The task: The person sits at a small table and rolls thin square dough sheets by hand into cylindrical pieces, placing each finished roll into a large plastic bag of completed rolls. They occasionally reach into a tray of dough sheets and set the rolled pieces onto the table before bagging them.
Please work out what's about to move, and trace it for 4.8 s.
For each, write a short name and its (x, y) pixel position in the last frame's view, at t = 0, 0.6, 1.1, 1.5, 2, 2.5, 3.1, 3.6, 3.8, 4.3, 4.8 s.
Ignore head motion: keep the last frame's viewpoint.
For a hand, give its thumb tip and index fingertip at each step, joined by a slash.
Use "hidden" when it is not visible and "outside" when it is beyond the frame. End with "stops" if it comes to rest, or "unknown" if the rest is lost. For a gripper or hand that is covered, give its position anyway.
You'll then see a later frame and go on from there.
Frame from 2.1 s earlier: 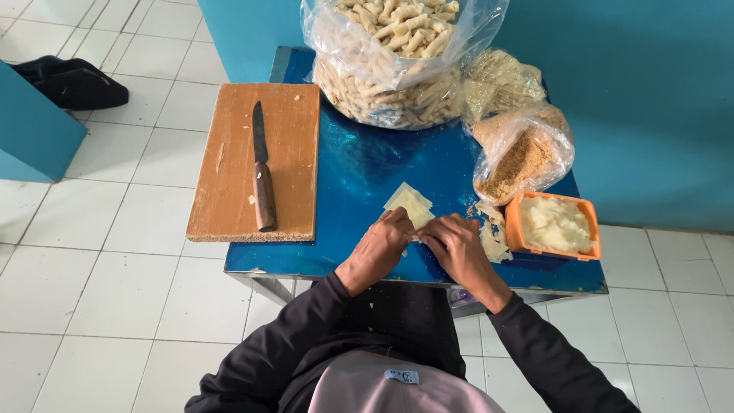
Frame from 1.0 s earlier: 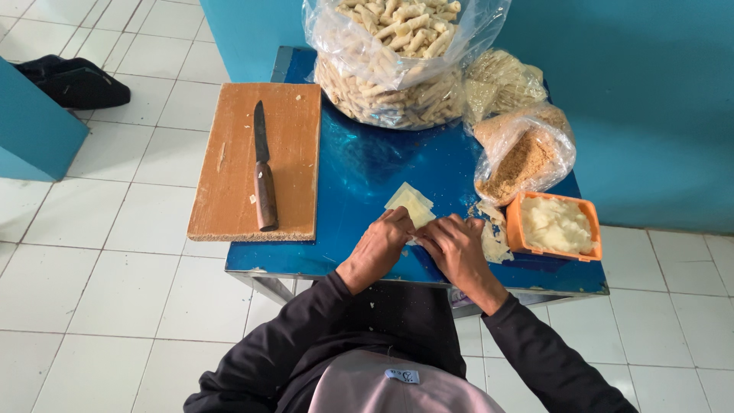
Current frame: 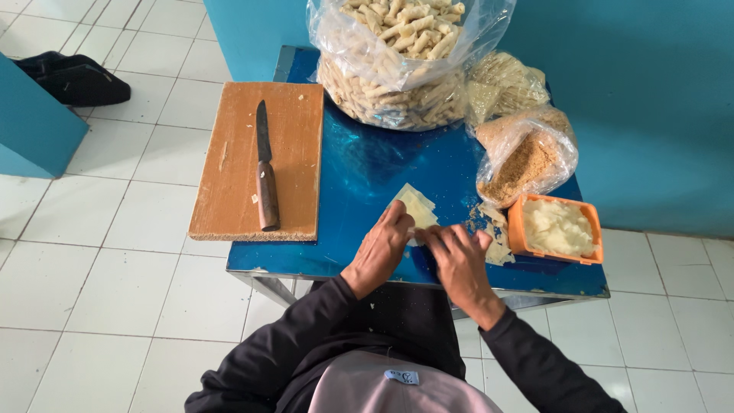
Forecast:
thin pale dough sheet: (419, 234) (421, 214) (452, 148) hidden hidden hidden hidden hidden hidden hidden hidden
left hand: (407, 233)/(409, 227) (399, 255)/(411, 231) (400, 255)/(411, 236) (400, 255)/(412, 235) (398, 236)/(395, 228) (398, 238)/(391, 230) (397, 237)/(393, 227) (395, 236)/(399, 224) (402, 234)/(405, 224) (414, 250)/(413, 225) (406, 236)/(411, 225)
right hand: (434, 243)/(420, 230) (435, 213)/(420, 180) (454, 149)/(465, 113) (531, 111)/(527, 111) (500, 190)/(509, 194) (458, 204)/(460, 203) (463, 249)/(423, 228) (437, 234)/(443, 233) (435, 234)/(439, 231) (430, 241)/(429, 235) (426, 224)/(428, 222)

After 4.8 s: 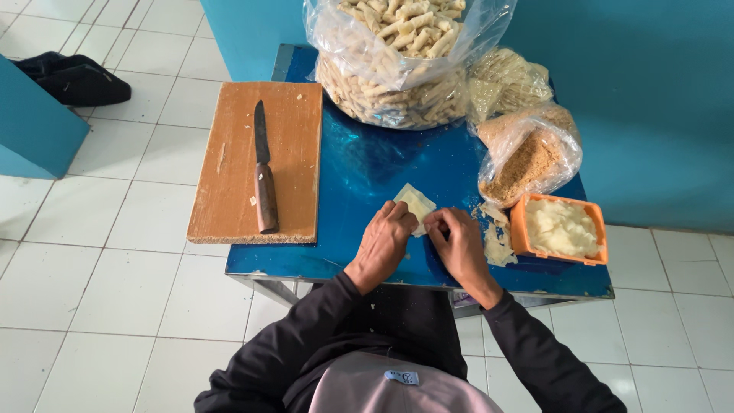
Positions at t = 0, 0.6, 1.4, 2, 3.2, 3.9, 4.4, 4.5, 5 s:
thin pale dough sheet: (417, 223) (416, 224) (417, 221) (419, 219) (457, 167) (458, 146) stops
right hand: (428, 223)/(430, 221) (421, 230)/(422, 225) (420, 228)/(422, 221) (437, 230)/(420, 210) (469, 164)/(458, 156) (465, 154)/(455, 133) (477, 141)/(458, 128) stops

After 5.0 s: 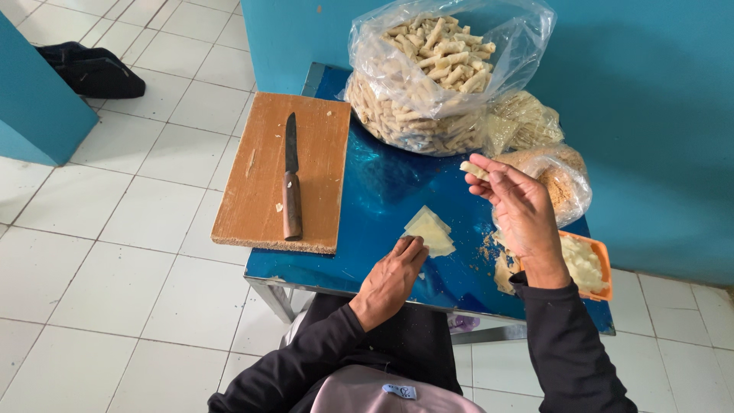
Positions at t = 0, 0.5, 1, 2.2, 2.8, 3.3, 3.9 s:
left hand: (412, 265)/(423, 247) (409, 267)/(421, 246) (406, 246)/(401, 227) (406, 242)/(407, 222) (404, 234)/(409, 219) (408, 234)/(412, 211) (418, 235)/(415, 219)
right hand: (493, 174)/(478, 157) (522, 47)/(523, 30) (530, 212)/(527, 217) (452, 256)/(424, 235) (446, 242)/(452, 236) (442, 238)/(447, 231) (446, 251)/(439, 233)

